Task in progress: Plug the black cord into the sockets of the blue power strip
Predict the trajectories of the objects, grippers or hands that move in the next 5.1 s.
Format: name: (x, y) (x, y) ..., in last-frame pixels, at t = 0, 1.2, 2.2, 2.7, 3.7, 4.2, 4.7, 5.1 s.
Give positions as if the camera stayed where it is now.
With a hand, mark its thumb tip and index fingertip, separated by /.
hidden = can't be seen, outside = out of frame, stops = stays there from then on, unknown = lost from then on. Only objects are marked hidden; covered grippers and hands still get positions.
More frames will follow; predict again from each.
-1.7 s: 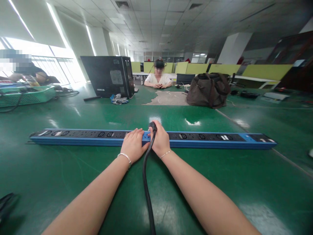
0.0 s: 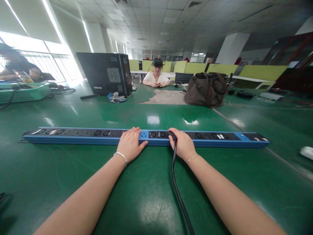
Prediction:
black power cord with plug: (174, 178) (174, 177) (228, 179) (223, 180) (224, 180) (267, 183) (258, 181) (267, 182)
right hand: (171, 137)/(168, 130) (169, 135)/(169, 130) (211, 130)/(208, 129) (208, 135)/(205, 131) (210, 133)/(209, 128) (248, 132)/(244, 130) (236, 131)/(234, 130) (246, 132)/(246, 132)

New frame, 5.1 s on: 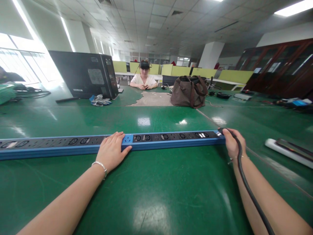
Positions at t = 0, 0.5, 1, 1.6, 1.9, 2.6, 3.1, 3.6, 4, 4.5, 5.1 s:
black power cord with plug: (242, 174) (244, 174) (242, 173) (243, 173) (242, 175) (251, 172) (238, 174) (237, 174) (236, 175) stops
right hand: (223, 130)/(224, 130) (225, 131)/(224, 130) (222, 132)/(222, 129) (222, 133)/(221, 131) (222, 133)/(222, 130) (232, 130)/(231, 129) (220, 130)/(217, 128) (218, 132)/(216, 128) (215, 133)/(213, 129) stops

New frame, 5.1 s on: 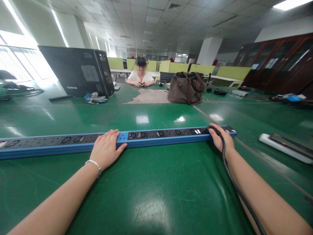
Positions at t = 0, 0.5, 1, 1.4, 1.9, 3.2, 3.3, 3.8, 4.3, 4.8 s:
black power cord with plug: (228, 171) (235, 169) (213, 171) (212, 171) (201, 172) (213, 169) (212, 168) (182, 170) (169, 172) (161, 176)
right hand: (210, 130)/(210, 125) (222, 124)/(219, 123) (192, 126)/(190, 122) (190, 127)/(188, 124) (187, 131)/(185, 126) (198, 126)/(199, 121) (196, 127)/(195, 122) (161, 133)/(160, 128) (152, 130)/(153, 125) (148, 132)/(150, 129)

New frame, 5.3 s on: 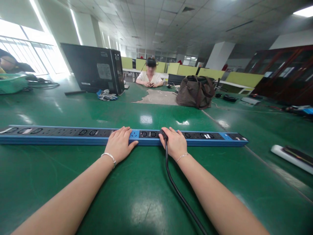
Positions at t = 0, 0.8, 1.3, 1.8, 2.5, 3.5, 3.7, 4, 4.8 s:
black power cord with plug: (169, 176) (170, 177) (167, 177) (168, 178) (169, 177) (170, 174) (155, 175) (146, 177) (148, 176)
right hand: (161, 135)/(161, 130) (160, 134)/(161, 131) (161, 135)/(161, 130) (161, 135)/(160, 130) (160, 134)/(161, 129) (151, 130)/(152, 125) (137, 130)/(138, 126) (132, 129)/(135, 126) (134, 130)/(137, 126)

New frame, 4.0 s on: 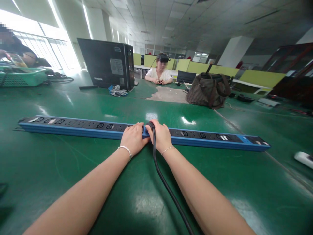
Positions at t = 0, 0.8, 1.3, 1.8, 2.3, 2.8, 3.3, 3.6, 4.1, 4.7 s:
black power cord with plug: (159, 173) (161, 173) (149, 177) (149, 178) (149, 178) (147, 179) (146, 177) (145, 175) (148, 170) (96, 163)
left hand: (147, 135)/(144, 124) (149, 136)/(144, 124) (144, 133)/(144, 124) (146, 135)/(145, 120) (154, 134)/(151, 125) (153, 131)/(152, 126) (154, 133)/(152, 126) (151, 132)/(151, 126) (144, 123)/(141, 116) (118, 118)/(117, 114)
right hand: (147, 125)/(149, 123) (148, 126)/(150, 122) (147, 129)/(147, 126) (149, 132)/(147, 125) (163, 140)/(162, 128) stops

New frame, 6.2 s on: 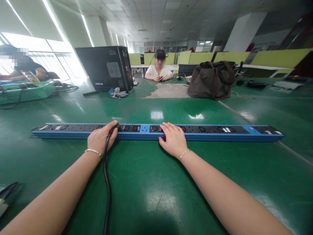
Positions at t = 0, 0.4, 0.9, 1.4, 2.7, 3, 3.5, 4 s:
black power cord with plug: (106, 174) (109, 176) (109, 175) (107, 169) (130, 172) (131, 174) stops
left hand: (117, 129)/(115, 122) (117, 130)/(116, 122) (118, 129)/(116, 122) (111, 125)/(108, 119) (144, 129)/(145, 122) (145, 132)/(147, 123) (141, 134)/(144, 124) (140, 135)/(140, 124)

